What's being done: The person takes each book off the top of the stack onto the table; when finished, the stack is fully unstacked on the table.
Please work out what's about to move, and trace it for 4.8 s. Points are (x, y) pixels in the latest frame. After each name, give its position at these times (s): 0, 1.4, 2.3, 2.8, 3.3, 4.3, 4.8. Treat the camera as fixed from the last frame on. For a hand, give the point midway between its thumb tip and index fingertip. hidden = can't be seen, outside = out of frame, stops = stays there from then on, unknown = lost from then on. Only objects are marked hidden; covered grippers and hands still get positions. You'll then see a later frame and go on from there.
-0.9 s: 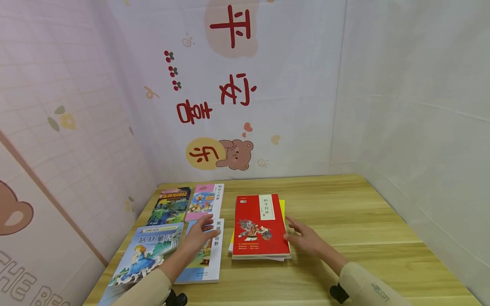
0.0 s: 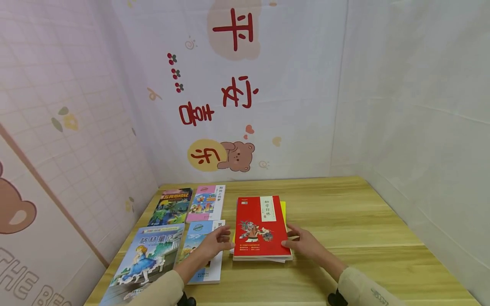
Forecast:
red book: (261, 226) (264, 224) (267, 223) (279, 213) (299, 196) stops
left hand: (232, 237) (238, 241) (239, 238) (243, 235) stops
right hand: (284, 235) (285, 235) (293, 230) (303, 222) (323, 206) (327, 201) (324, 195)

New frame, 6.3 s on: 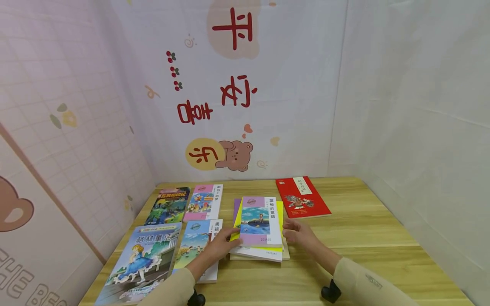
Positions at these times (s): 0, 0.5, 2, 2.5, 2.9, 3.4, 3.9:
pink and white book with sea picture: (260, 221) (264, 222) (265, 223) (265, 222) (266, 221) (266, 219) (270, 212)

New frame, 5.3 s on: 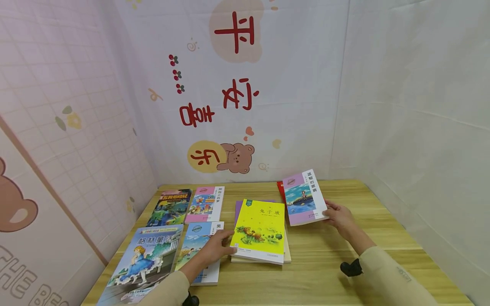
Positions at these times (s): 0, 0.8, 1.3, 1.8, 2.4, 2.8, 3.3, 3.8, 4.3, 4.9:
pink and white book with sea picture: (305, 197) (340, 192) (352, 196) (347, 201) stops
right hand: (325, 208) (361, 203) (374, 203) (369, 195) (328, 199) (304, 212) (291, 232) (288, 235) stops

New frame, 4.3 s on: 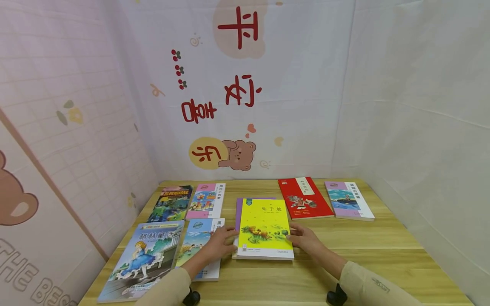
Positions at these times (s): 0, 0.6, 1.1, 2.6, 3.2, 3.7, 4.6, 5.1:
yellow book: (265, 228) (265, 228) (265, 227) (271, 227) (288, 227) (317, 236) (328, 251) (325, 246)
right hand: (287, 233) (287, 233) (287, 230) (294, 230) (312, 231) (343, 241) (357, 258) (354, 250)

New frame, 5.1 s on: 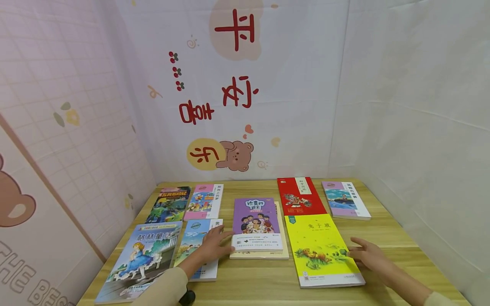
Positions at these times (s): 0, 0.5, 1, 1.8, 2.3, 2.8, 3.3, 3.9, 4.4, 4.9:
purple book with cartoon family: (256, 225) (256, 225) (256, 225) (256, 225) (256, 225) (257, 224) (256, 222) (256, 221) (257, 219) (264, 218)
right hand: (351, 249) (342, 237) (311, 231) (284, 225) (281, 225) (281, 224) (278, 220) (274, 223) (276, 220) (283, 221)

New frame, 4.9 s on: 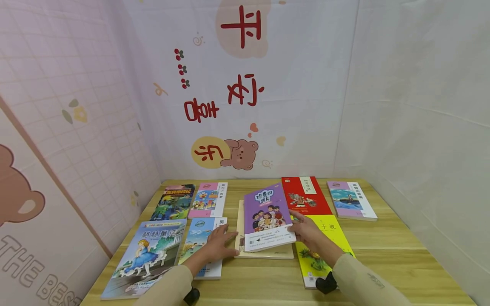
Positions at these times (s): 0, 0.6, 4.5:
purple book with cartoon family: (269, 218) (278, 219) (388, 250)
right hand: (288, 220) (299, 222) unknown

